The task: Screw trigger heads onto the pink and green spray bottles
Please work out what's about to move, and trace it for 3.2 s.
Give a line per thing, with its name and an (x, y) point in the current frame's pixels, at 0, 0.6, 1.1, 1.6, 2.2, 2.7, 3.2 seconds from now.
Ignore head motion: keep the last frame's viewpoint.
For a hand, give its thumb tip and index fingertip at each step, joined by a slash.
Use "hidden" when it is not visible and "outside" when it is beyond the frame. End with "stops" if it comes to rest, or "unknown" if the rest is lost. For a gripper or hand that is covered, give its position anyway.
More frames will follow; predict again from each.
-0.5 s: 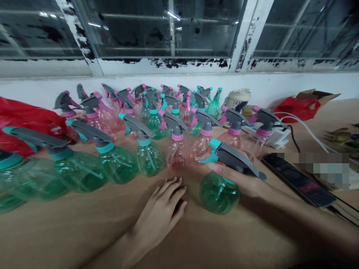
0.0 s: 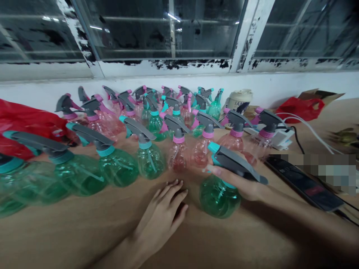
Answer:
right hand: (210, 168)/(213, 174) (209, 173)/(198, 158) (208, 169)/(204, 169) unknown

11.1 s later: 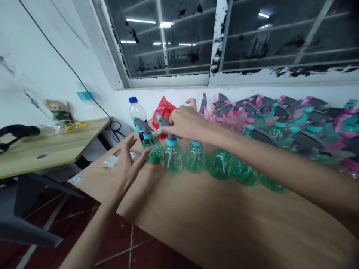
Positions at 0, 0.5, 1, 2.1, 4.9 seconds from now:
green spray bottle with grey and teal trigger: (172, 152) (216, 211) (351, 231) outside outside
left hand: (149, 150)/(136, 136) (240, 233)/(220, 189) outside outside outside/(356, 215)
right hand: (161, 127)/(174, 131) (233, 197)/(251, 200) unknown

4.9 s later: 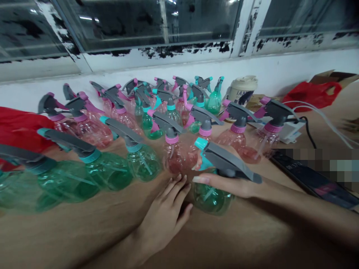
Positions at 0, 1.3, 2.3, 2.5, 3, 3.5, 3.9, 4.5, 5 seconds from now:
green spray bottle with grey and teal trigger: (214, 188) (215, 187) (213, 188) (214, 189) (215, 191) (215, 191) (216, 196) hidden hidden
left hand: (190, 205)/(191, 187) (189, 204)/(191, 186) (189, 204)/(192, 187) (189, 204)/(192, 185) (188, 204)/(191, 187) (187, 205)/(191, 183) (189, 214)/(188, 182) outside/(154, 231) outside
right hand: (195, 180)/(191, 171) (195, 170)/(194, 165) (196, 169)/(187, 157) (195, 171)/(189, 163) (195, 174)/(189, 161) (196, 171)/(196, 163) (196, 176)/(191, 169) outside/(98, 241) unknown

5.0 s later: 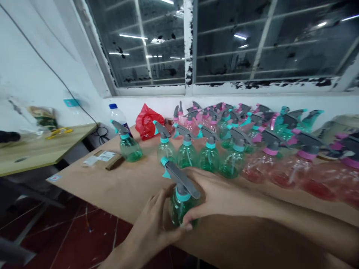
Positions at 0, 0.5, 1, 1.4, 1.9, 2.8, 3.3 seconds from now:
green spray bottle with grey and teal trigger: (183, 205) (140, 172) (146, 158) (146, 154) (146, 151) stops
green spray bottle with grey and teal trigger: (166, 150) (166, 150) (166, 153) (165, 156) (180, 188) (261, 205) (294, 215)
left hand: (188, 225)/(178, 187) (138, 180)/(132, 165) (144, 165)/(137, 152) (145, 159)/(139, 149) (145, 157)/(138, 147) (262, 221)/(249, 183) (318, 239)/(294, 190)
right hand: (185, 228)/(172, 176) (152, 131)/(160, 124) (157, 130)/(166, 133) (156, 135)/(164, 139) (167, 161)/(177, 166) (269, 171)/(272, 174) (338, 196)/(324, 182)

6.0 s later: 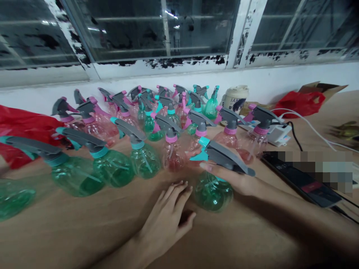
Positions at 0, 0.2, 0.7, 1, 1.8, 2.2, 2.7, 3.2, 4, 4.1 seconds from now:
green spray bottle with grey and teal trigger: (215, 185) (214, 185) (203, 183) stops
left hand: (190, 212)/(193, 190) (188, 208)/(189, 186) (184, 206)/(185, 187) (184, 206)/(185, 187) (184, 205)/(185, 186) (185, 206)/(187, 189) stops
right hand: (202, 166)/(192, 154) (200, 166)/(192, 158) (189, 163)/(197, 167) (186, 169)/(182, 159) (187, 169)/(179, 161) (187, 166)/(191, 167) (188, 166)/(191, 167) (189, 166)/(195, 170) (187, 166)/(182, 159) (187, 166)/(183, 159)

